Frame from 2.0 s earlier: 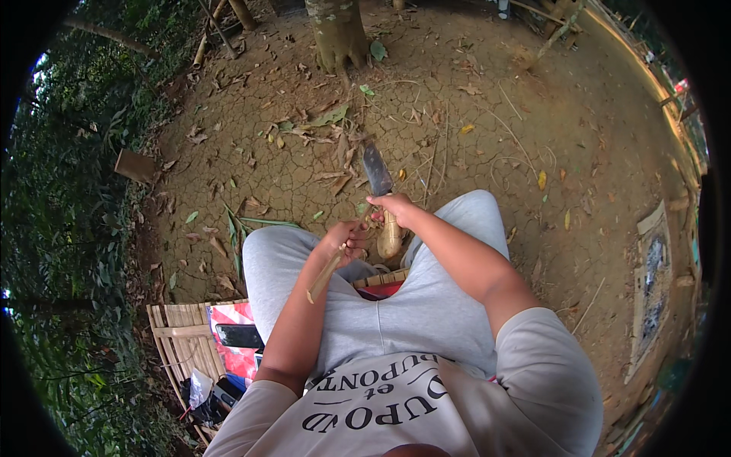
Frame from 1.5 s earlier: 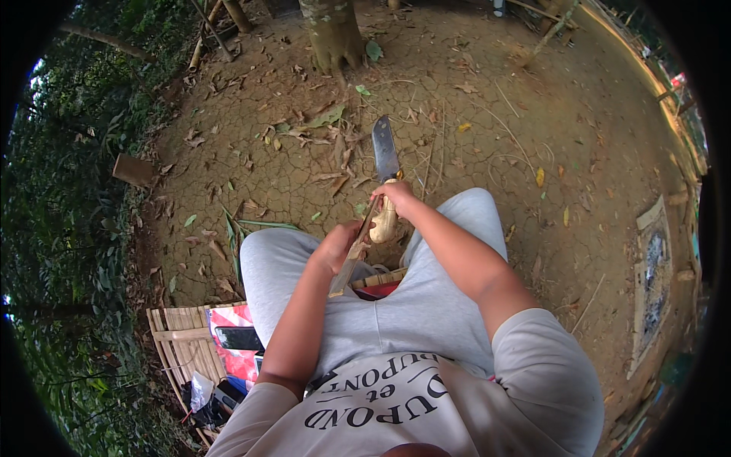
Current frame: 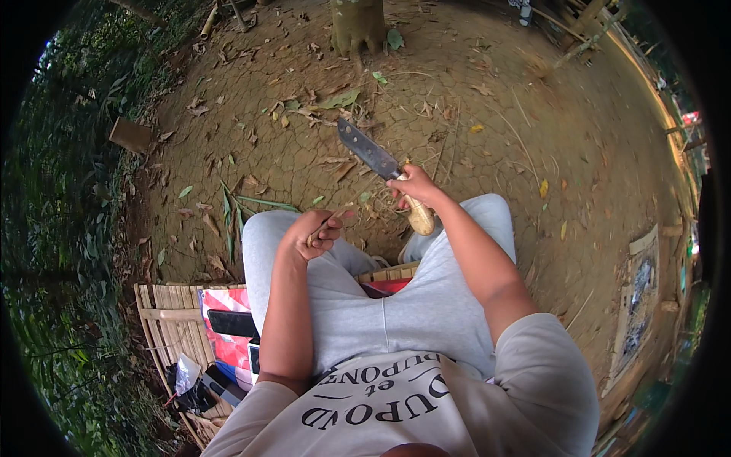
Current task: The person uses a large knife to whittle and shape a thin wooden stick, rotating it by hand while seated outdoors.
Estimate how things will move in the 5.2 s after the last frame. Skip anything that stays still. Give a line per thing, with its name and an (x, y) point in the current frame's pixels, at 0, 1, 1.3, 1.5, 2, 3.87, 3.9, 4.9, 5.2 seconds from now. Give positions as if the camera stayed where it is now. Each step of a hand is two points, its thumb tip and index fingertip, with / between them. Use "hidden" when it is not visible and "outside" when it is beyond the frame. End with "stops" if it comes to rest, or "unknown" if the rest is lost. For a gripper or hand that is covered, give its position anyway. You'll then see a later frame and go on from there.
large knife with wooden handle: (389, 170) (398, 166) (395, 167) (395, 167) (387, 165) (358, 182) (352, 184) (385, 168) (371, 171)
thin wooden stick: (340, 214) (329, 206) stops
left hand: (334, 215)/(349, 214) (320, 206)/(335, 210) (320, 207)/(335, 211) (317, 209)/(333, 211) (314, 213)/(332, 215) (321, 213)/(334, 208) (320, 213)/(334, 207) (317, 211)/(327, 206) (315, 213)/(327, 206)
right hand: (391, 183)/(393, 182) (406, 157)/(411, 180) (401, 159)/(412, 182) (400, 157)/(412, 180) (389, 158)/(403, 180) (360, 177)/(380, 196) (352, 182)/(374, 201) (378, 165)/(394, 183) (370, 169)/(389, 185)

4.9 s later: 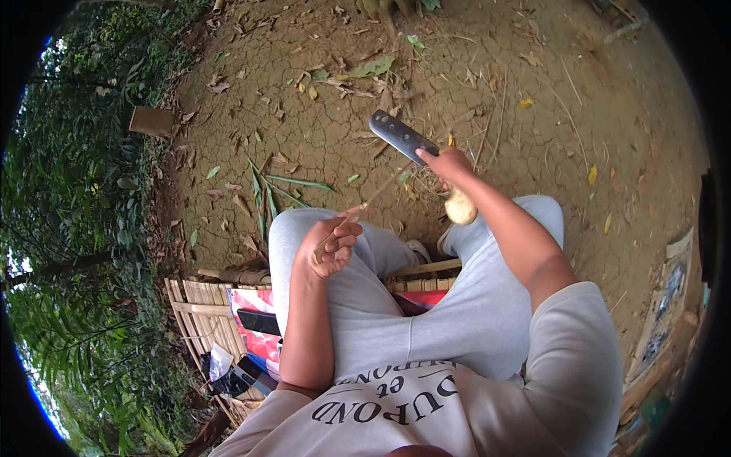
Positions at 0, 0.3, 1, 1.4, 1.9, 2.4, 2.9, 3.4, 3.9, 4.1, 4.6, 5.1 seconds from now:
large knife with wooden handle: (423, 155) (408, 159) (389, 177) (387, 185) (392, 187) (412, 182) (386, 199) stops
thin wooden stick: (363, 207) (361, 208) (361, 209) (365, 216) (367, 220) (366, 227) (363, 223) (368, 225) (366, 221) (362, 220) stops
left hand: (345, 215)/(356, 211) (342, 217)/(356, 210) (343, 219)/(358, 209) (352, 218)/(368, 211) (356, 219)/(372, 218) (369, 222)/(366, 227) (367, 219)/(369, 223) (371, 216)/(368, 229) (367, 211)/(368, 220) (366, 212)/(369, 219) (369, 212)/(373, 218) (360, 210)/(359, 216)
right hand: (415, 153)/(434, 172) (406, 157)/(427, 174) (389, 175)/(412, 195) (390, 181)/(414, 207) (394, 186)/(419, 207) (408, 177)/(428, 203) (391, 189)/(411, 222) (383, 201)/(406, 228) (392, 188)/(415, 217) (375, 211)/(404, 224) (382, 201)/(401, 227) (386, 199)/(409, 222)

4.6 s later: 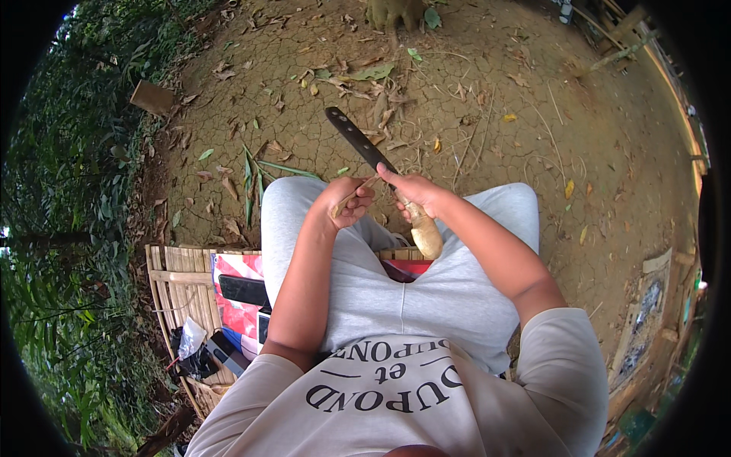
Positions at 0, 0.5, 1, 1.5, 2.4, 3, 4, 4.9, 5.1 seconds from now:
large knife with wooden handle: (385, 171) (383, 168) (383, 169) (382, 168) (393, 162) (417, 126) (402, 156) (428, 144) (419, 150)
thin wooden stick: (360, 186) (356, 182) (355, 181) (354, 181) (355, 179) (381, 188) (369, 189) stops
left hand: (366, 179)/(369, 184) (358, 176)/(357, 180) (358, 176)/(361, 178) (359, 175)/(361, 179) (357, 172)/(357, 177) (380, 182)/(391, 192) (368, 180)/(380, 186) stops
right hand: (379, 167)/(393, 197) (384, 166)/(401, 192) (378, 168)/(398, 193) (374, 169)/(392, 192) (397, 144)/(394, 179) (412, 131)/(419, 147) (417, 172)/(422, 170) (444, 159)/(447, 156) (434, 160)/(436, 156)

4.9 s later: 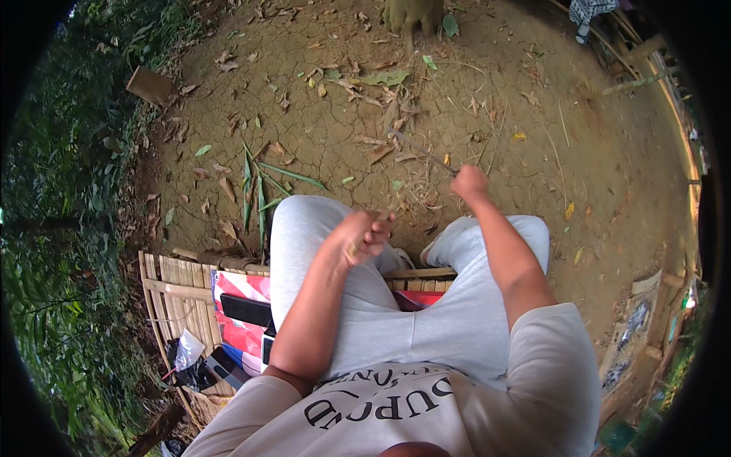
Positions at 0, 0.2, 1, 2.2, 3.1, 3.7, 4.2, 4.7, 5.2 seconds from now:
large knife with wooden handle: (441, 165) (432, 172) (471, 169) (464, 148) (466, 167) (524, 165) (537, 181) (532, 186) (512, 185)
thin wooden stick: (380, 223) (386, 221) (378, 292) (406, 187) (422, 215) (484, 166) (497, 175) (484, 188) (461, 192)
left hand: (382, 214)/(390, 218) (387, 216)/(395, 223) (346, 347)/(351, 332) (394, 307)/(382, 285) (410, 247)/(413, 244) (326, 325)/(324, 302) (284, 326)/(283, 305) (270, 322)/(265, 314) (300, 342)/(319, 306)
right hand: (456, 182)/(458, 178) (448, 185)/(450, 180) (498, 177)/(499, 170) (428, 167)/(436, 175) (448, 168)/(451, 183) (527, 150)/(511, 152) (540, 167)/(526, 165) (529, 168)/(518, 169) (497, 173)/(494, 179)

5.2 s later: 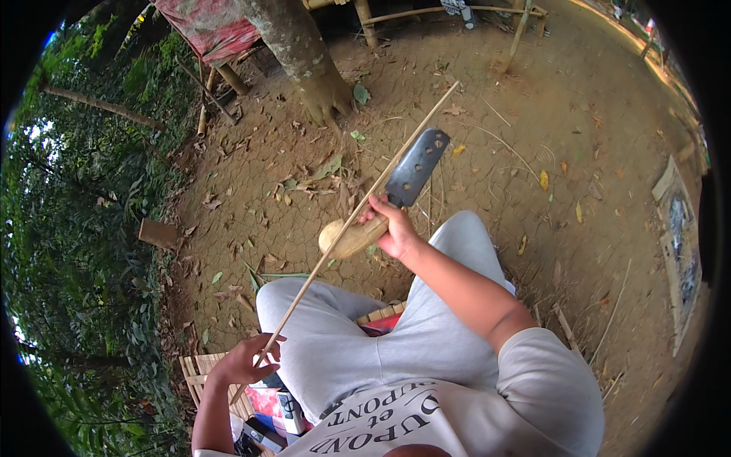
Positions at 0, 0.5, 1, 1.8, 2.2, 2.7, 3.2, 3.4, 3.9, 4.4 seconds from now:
large knife with wooden handle: (395, 198) (356, 231) (356, 217) (329, 239) (325, 250) (322, 234) (321, 240) (322, 230) (347, 250) (331, 254)
thin wooden stick: (346, 226) (325, 245) (313, 229) (320, 274) (313, 278) (304, 271) (312, 278) (315, 269) (331, 291) (328, 286)
left hand: (277, 370)/(284, 341) (322, 264)/(317, 245) (317, 225)/(326, 235) (321, 254)/(329, 263) (313, 258)/(323, 271) (303, 249)/(314, 259) (312, 253)/(321, 263) (313, 246)/(322, 254) (334, 274)/(337, 269) (328, 271)/(331, 268)
right hand: (373, 197)/(379, 203) (330, 249)/(344, 245) (335, 228)/(343, 231) (351, 246)/(356, 240) (347, 250)/(348, 239) (345, 231)/(350, 225) (341, 225)/(344, 223) (345, 217)/(347, 213) (374, 243)/(374, 238) (356, 251)/(357, 247)

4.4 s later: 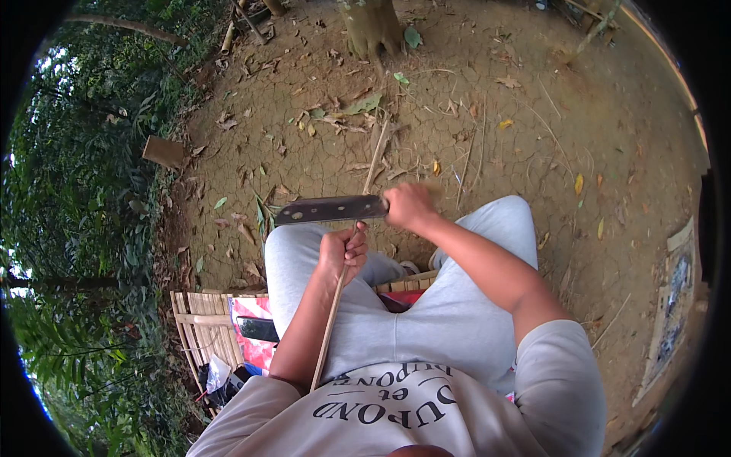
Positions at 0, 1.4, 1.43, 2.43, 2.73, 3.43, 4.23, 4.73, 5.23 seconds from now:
large knife with wooden handle: (360, 207) (360, 197) (359, 197) (366, 199) (360, 195) (390, 164) (379, 192) (390, 173) (390, 184)
left hand: (355, 228)/(361, 226) (365, 226)/(365, 222) (365, 227)/(364, 224) (364, 229)/(363, 227) (359, 224)/(358, 224) (354, 223)/(353, 224) (363, 223)/(360, 223) (368, 213)/(367, 214) (365, 237)/(363, 237)
right hand: (389, 209)/(391, 205) (390, 204)/(393, 198) (391, 204)/(393, 199) (402, 216)/(401, 209) (393, 209)/(394, 203) (403, 192)/(411, 185) (405, 203)/(405, 197) (414, 187)/(413, 181) (419, 192)/(416, 183)

